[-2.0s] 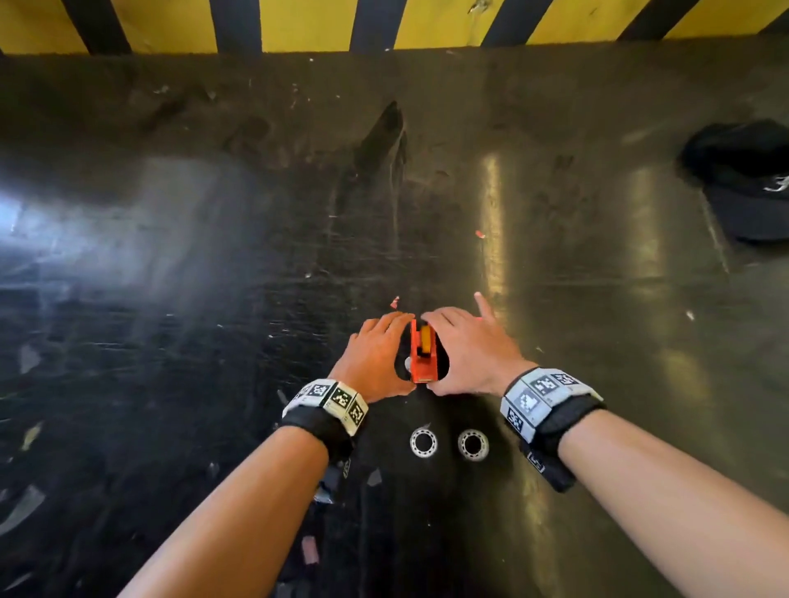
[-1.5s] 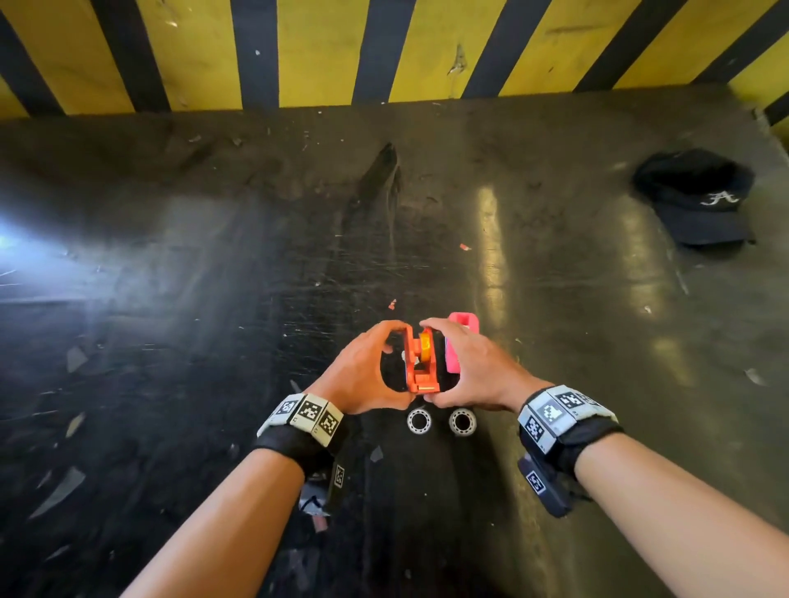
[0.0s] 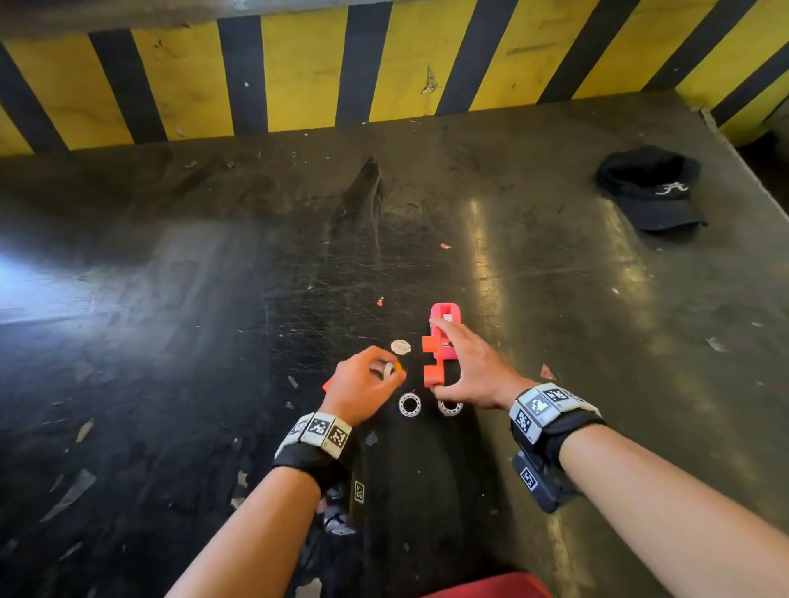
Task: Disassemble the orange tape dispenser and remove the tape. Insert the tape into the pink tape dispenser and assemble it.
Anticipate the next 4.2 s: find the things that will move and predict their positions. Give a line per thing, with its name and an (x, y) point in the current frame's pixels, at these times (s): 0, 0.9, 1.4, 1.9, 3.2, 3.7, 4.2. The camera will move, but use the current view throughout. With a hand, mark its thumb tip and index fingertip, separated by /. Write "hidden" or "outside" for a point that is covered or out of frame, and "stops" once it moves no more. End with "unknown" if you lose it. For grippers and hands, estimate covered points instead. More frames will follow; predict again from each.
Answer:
orange tape dispenser body: (435, 361) (449, 383) (430, 372) (449, 375) (427, 390) (426, 387) (435, 349)
orange dispenser side cover: (329, 383) (329, 383) (329, 383) (329, 383) (348, 395) (360, 379) (403, 339)
yellow tape roll: (393, 367) (388, 414) (385, 440) stops
white tape roll: (409, 404) (412, 401) (409, 357) (428, 353) (421, 360) (420, 359) (425, 321)
left hand: (402, 372)/(397, 364) (422, 404)/(403, 397) (409, 378)/(407, 342) (427, 374)/(427, 334) (364, 426)/(346, 372) (384, 410)/(353, 351) (419, 379)/(404, 297)
right hand: (431, 391)/(432, 318) (444, 413)/(447, 340) (426, 407)/(425, 321) (446, 411)/(443, 321) (424, 422)/(423, 352) (425, 419)/(422, 349) (431, 381)/(427, 308)

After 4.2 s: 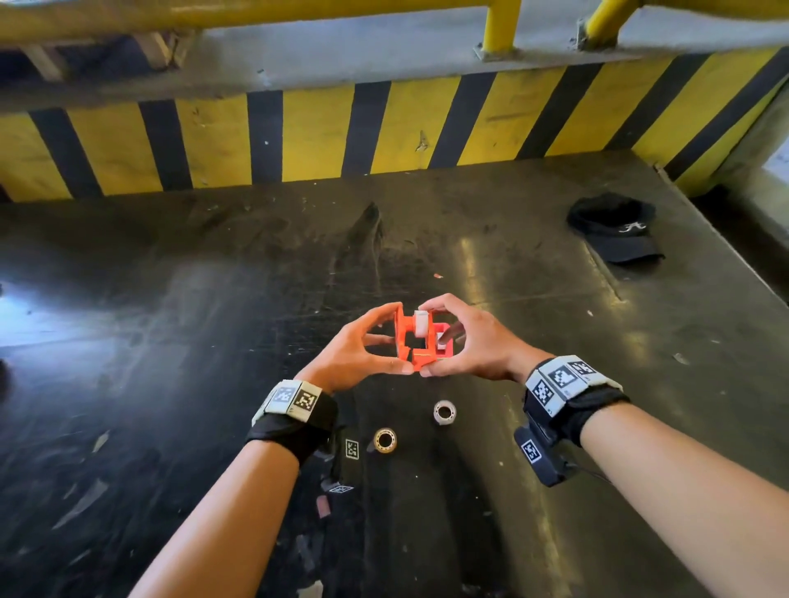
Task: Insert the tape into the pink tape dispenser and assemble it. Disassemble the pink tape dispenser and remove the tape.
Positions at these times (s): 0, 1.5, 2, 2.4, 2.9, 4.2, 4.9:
orange tape dispenser body: (429, 345) (424, 357) (427, 361) (429, 361) (428, 364) (405, 358) hidden
orange dispenser side cover: (402, 335) (408, 353) (409, 355) (413, 358) (411, 357) (396, 356) hidden
pink tape dispenser: (441, 338) (441, 338) (441, 338) (441, 338) (441, 338) (437, 348) (430, 349)
white tape roll: (420, 323) hidden (418, 343) (422, 347) (419, 350) (402, 347) hidden
left hand: (416, 368)/(402, 304) (417, 339)/(416, 333) (417, 381)/(423, 373) (421, 380)/(417, 360) (423, 388)/(413, 315) (404, 380)/(395, 328) (431, 357)/(428, 326)
right hand: (426, 373)/(422, 313) (418, 391)/(420, 321) (420, 396)/(418, 332) (425, 398)/(422, 328) (426, 399)/(421, 329) (441, 376)/(437, 321) (432, 381)/(429, 314)

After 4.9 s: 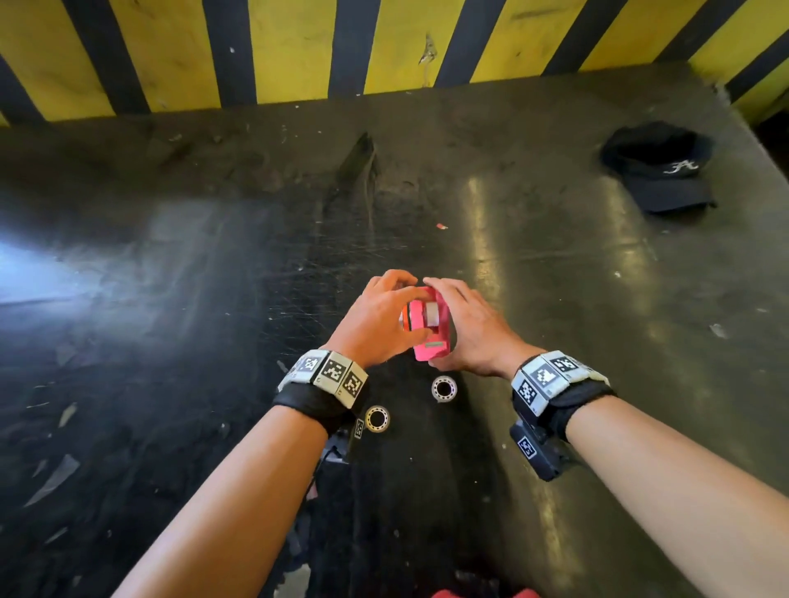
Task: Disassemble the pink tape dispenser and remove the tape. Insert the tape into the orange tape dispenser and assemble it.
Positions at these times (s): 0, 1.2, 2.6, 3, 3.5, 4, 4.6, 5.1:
white tape roll: (444, 388) (444, 388) (444, 388) (444, 388) (447, 389) (429, 352) (424, 351) (417, 333)
white tape roll: (432, 313) (398, 309) (388, 346) (398, 388) (403, 394) (407, 399) stops
clear plastic tape spindle: hidden hidden (432, 329) (436, 334) (446, 341) (455, 354) hidden hidden
left hand: (430, 337)/(427, 297) (397, 324)/(399, 295) (395, 362)/(391, 336) (404, 402)/(402, 381) (455, 402)/(453, 365) (425, 349)/(430, 339) (421, 346)/(428, 338) (415, 330)/(419, 321)
right hand: (430, 362)/(429, 281) (427, 350)/(434, 280) (436, 329)/(438, 328) (438, 335)/(443, 337) (452, 344)/(455, 346) (458, 353)/(461, 356) (426, 353)/(428, 351) (449, 351)/(450, 313)

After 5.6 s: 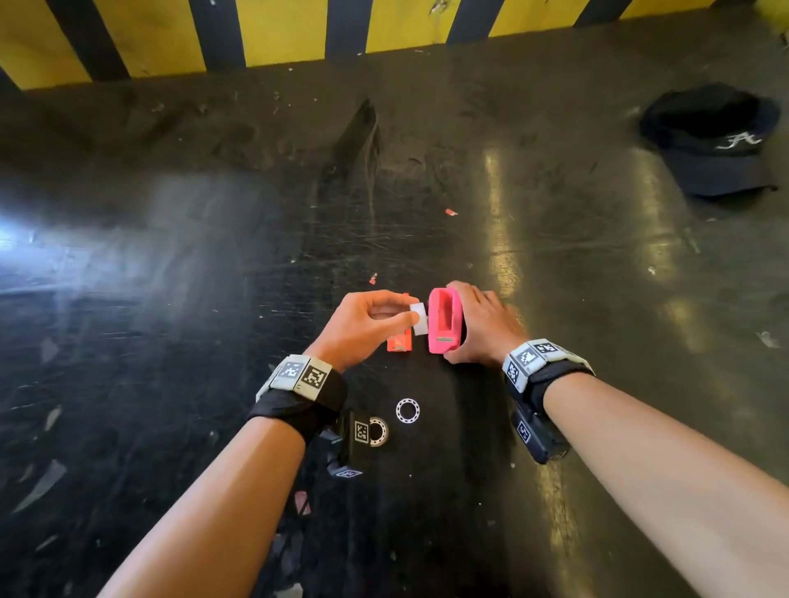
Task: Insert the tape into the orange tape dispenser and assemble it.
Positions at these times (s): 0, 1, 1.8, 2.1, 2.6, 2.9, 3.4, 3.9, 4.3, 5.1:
pink tape dispenser: (445, 321) (426, 360) (422, 373) (420, 374) (422, 383) (422, 389) (426, 399) (424, 394) (419, 389) (418, 391)
white tape roll: (419, 318) (422, 354) (421, 370) (418, 371) (419, 382) (423, 386) (424, 396) (424, 384) (419, 383) (416, 386)
left hand: (415, 315)/(418, 304) (423, 325)/(421, 320) (418, 359)/(419, 337) (415, 352)/(420, 338) (419, 368)/(421, 353) (423, 368)/(420, 363) (428, 384)/(423, 376) (430, 374)/(424, 353) (413, 338)/(404, 334) (411, 363)/(410, 351)
right hand: (445, 362)/(449, 288) (430, 410)/(428, 309) (427, 420)/(427, 335) (425, 422)/(429, 338) (426, 430)/(427, 344) (428, 435)/(428, 351) (431, 446)/(429, 360) (431, 440)/(434, 358) (422, 438)/(421, 354) (425, 440)/(419, 359)

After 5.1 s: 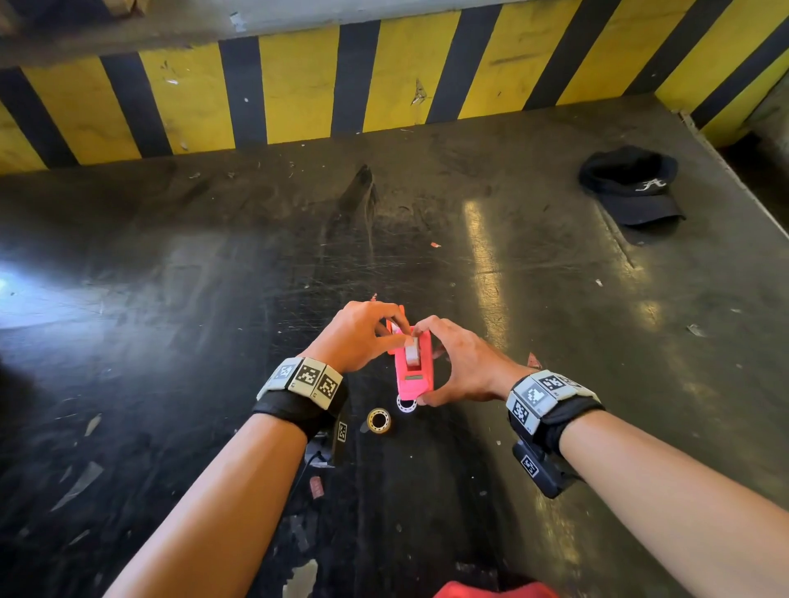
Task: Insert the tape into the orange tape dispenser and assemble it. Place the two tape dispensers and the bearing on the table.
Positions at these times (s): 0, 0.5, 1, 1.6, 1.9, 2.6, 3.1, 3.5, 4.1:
pink tape dispenser: (414, 364) (412, 363) (412, 356) (413, 356) (414, 357) (418, 359) (419, 357) (429, 351) (437, 331)
white tape roll: (412, 351) (409, 347) (410, 343) (410, 345) (412, 346) (416, 345) (418, 342) (430, 341) (439, 326)
left hand: (408, 340)/(406, 333) (414, 368)/(411, 335) (415, 363)/(404, 308) (414, 364)/(408, 313) (413, 356)/(404, 318) (415, 344)/(412, 345) (421, 375)/(417, 371) (402, 372)/(418, 371) (371, 428)/(375, 396)
right hand: (421, 403)/(413, 338) (419, 401)/(415, 333) (417, 397)/(417, 326) (416, 399)/(411, 328) (417, 397)/(412, 328) (422, 398)/(419, 332) (419, 397)/(419, 333) (432, 390)/(435, 330) (444, 366)/(440, 315)

